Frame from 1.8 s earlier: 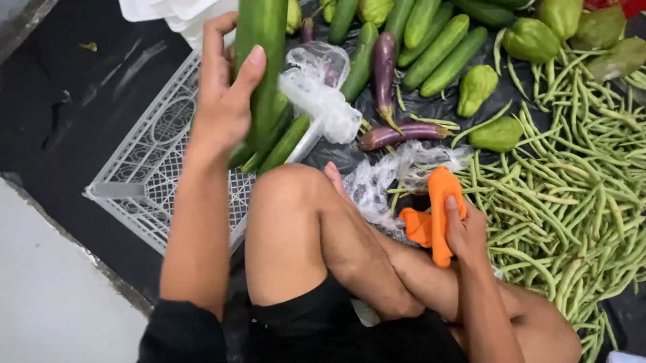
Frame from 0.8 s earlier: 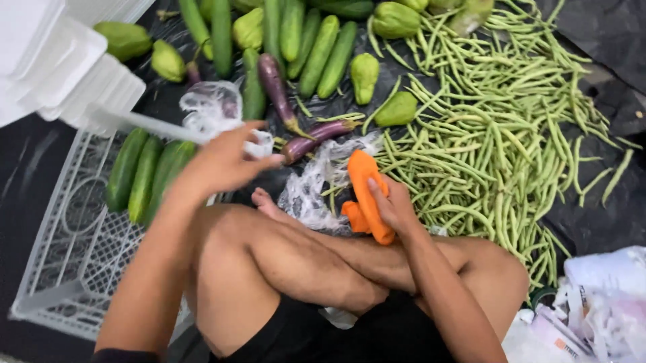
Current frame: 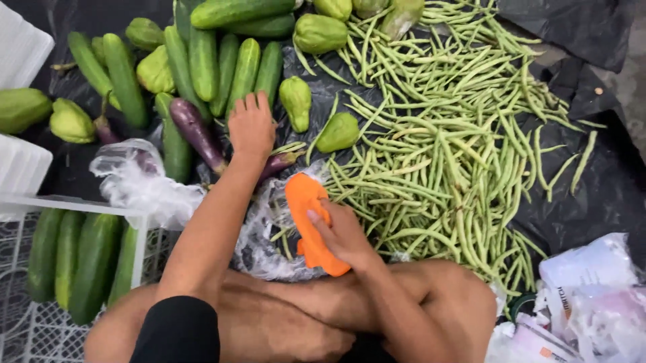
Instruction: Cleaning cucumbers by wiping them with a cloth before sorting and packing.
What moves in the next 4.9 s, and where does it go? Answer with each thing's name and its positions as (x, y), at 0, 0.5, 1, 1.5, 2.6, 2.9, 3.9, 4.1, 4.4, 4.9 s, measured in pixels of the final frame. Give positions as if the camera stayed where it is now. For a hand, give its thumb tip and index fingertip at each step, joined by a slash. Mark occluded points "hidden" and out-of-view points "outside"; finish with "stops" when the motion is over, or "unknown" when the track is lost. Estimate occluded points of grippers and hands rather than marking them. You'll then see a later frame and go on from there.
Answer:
orange cloth: (312, 222) (321, 233) (329, 211) (331, 178) (366, 182) (346, 205) (336, 204) (344, 201) (347, 203) (342, 203)
green cucumber: (268, 74) (254, 109) (258, 128) (310, 239) (273, 192) (305, 191) (312, 212) stops
left hand: (272, 126)/(258, 94) (259, 152)/(236, 132) (251, 146)/(249, 155) (295, 250)/(293, 245) (285, 183)/(281, 174) (317, 212)/(299, 196) (322, 229)/(305, 212) stops
right hand: (309, 212)/(319, 222) (324, 214)/(335, 240) (329, 213)/(337, 198) (339, 222)/(338, 186) (364, 189)/(383, 172) (345, 223)/(342, 211) (320, 212)/(336, 211) (331, 206)/(344, 210) (332, 205)/(345, 212) (323, 214)/(335, 208)

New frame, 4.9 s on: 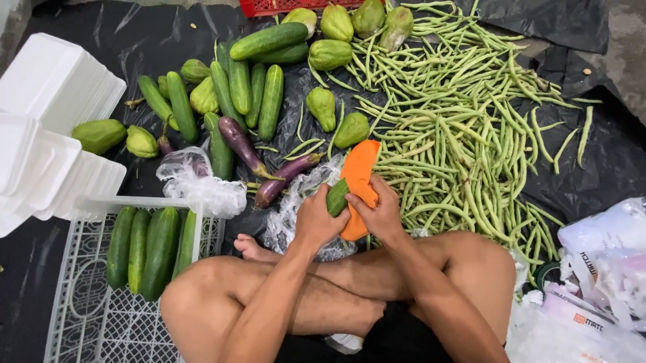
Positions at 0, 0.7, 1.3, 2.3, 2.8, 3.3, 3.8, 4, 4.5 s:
orange cloth: (359, 182) (363, 185) (354, 183) (348, 182) (351, 183) (349, 186) (346, 194) (350, 195) (357, 196)
green cucumber: (337, 198) (339, 198) (338, 204) (332, 200) (326, 192) (333, 203) (331, 212) (331, 210) (343, 214)
left hand: (346, 211)/(333, 200) (347, 215)/(334, 202) (352, 219)/(337, 203) (341, 213)/(327, 198) (336, 210)/(322, 197) (344, 215)/(328, 201) (346, 214)/(335, 206) (346, 214)/(334, 208) (352, 225)/(343, 202)
right hand: (345, 192)/(354, 186) (349, 188)/(359, 194) (350, 189)/(351, 187) (353, 195)/(345, 172) (337, 213)/(338, 190) (343, 199)/(350, 176) (350, 197)/(352, 179) (345, 201)/(354, 185) (363, 190)/(360, 188)

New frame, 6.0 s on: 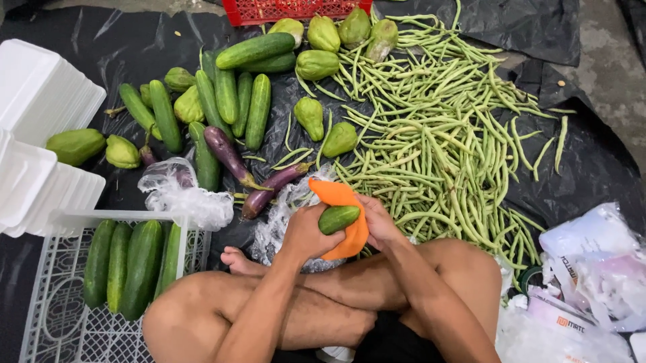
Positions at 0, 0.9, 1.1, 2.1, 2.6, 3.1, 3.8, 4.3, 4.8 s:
orange cloth: (345, 207) (326, 202) (324, 201) (337, 226) (336, 237) (335, 233) (354, 223) (355, 228) (346, 224)
green cucumber: (338, 219) (300, 199) (290, 199) (289, 203) (293, 214) (304, 206) (312, 197) (335, 201) (306, 192)
left hand: (345, 234)/(332, 220) (316, 199)/(311, 195) (305, 191)/(300, 183) (296, 198)/(302, 192) (302, 216)/(301, 202) (322, 195)/(314, 195) (320, 208)/(323, 171) (349, 213)/(347, 197) (311, 189)/(304, 176)
right hand: (356, 198)/(342, 198) (324, 233)/(323, 206) (328, 233)/(319, 207) (319, 224)/(320, 207) (331, 238)/(330, 218) (319, 237)/(319, 215) (350, 251)/(344, 224) (332, 232)/(327, 207) (330, 234)/(325, 207)

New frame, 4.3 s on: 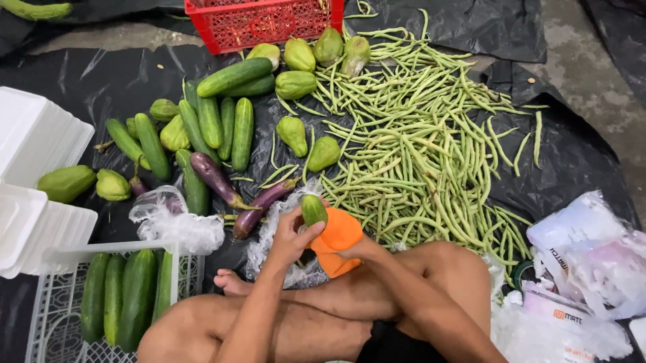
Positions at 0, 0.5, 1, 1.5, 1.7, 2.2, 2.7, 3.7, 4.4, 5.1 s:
orange cloth: (338, 238) (328, 235) (333, 236) (333, 236) (333, 237) (338, 232) (336, 227) (351, 227) stops
green cucumber: (314, 213) (287, 207) (292, 215) (298, 223) (296, 221) (291, 218) (288, 210) (317, 222) stops
left hand: (328, 223)/(326, 208) (291, 203)/(284, 192) (293, 209)/(289, 200) (309, 223)/(298, 210) (307, 221)/(295, 208) (313, 219)/(304, 207) (300, 207)/(290, 197) (325, 228)/(312, 223) stops
right hand: (316, 245)/(310, 220) (313, 246)/(306, 220) (311, 248)/(312, 224) (311, 248)/(318, 226) (314, 246)/(325, 223) (319, 240)/(330, 215) (306, 229)/(313, 195) (330, 224)/(312, 207) (325, 226)/(307, 208) (323, 225)/(309, 212)

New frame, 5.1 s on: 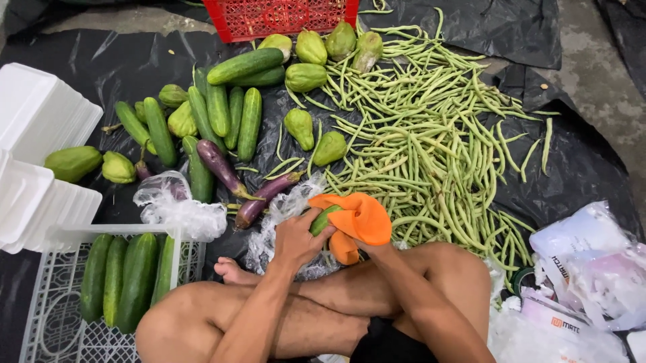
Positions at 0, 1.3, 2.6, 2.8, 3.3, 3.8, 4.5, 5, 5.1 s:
green cucumber: (323, 221) (319, 238) (320, 228) (320, 245) (316, 245) (319, 226) stops
left hand: (334, 224)/(319, 220) (316, 215)/(325, 222) (320, 209)/(335, 218) (337, 220)/(342, 235) (326, 212)/(331, 222) (331, 218)/(330, 222) (328, 220)/(325, 224) (331, 224)/(323, 222) (331, 225)/(323, 225)
right hand: (331, 221)/(317, 207) (337, 217)/(318, 198) (340, 224)/(340, 203) (341, 217)/(341, 191) (339, 216)/(337, 188) (346, 219)/(338, 190) (331, 212)/(322, 196) (336, 215)/(329, 195) (337, 216)/(330, 194)

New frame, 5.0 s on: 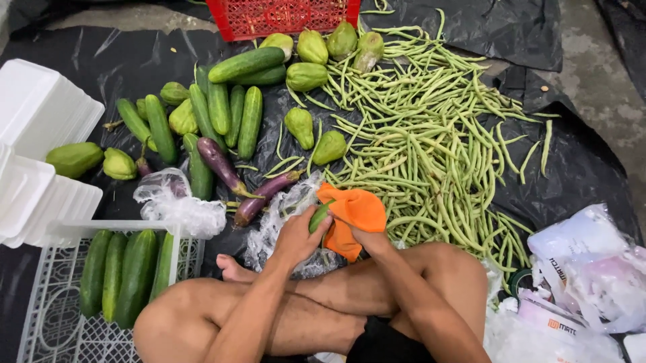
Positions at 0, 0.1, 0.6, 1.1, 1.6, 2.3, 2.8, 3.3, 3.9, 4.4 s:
right hand: (334, 211)/(328, 192) (335, 212)/(328, 190) (317, 206)/(324, 189) (330, 207)/(320, 196) (318, 212)/(334, 177) (327, 213)/(334, 177) (321, 207)/(327, 191) (324, 203)/(335, 189) (328, 203)/(339, 195) (330, 200)/(339, 197)

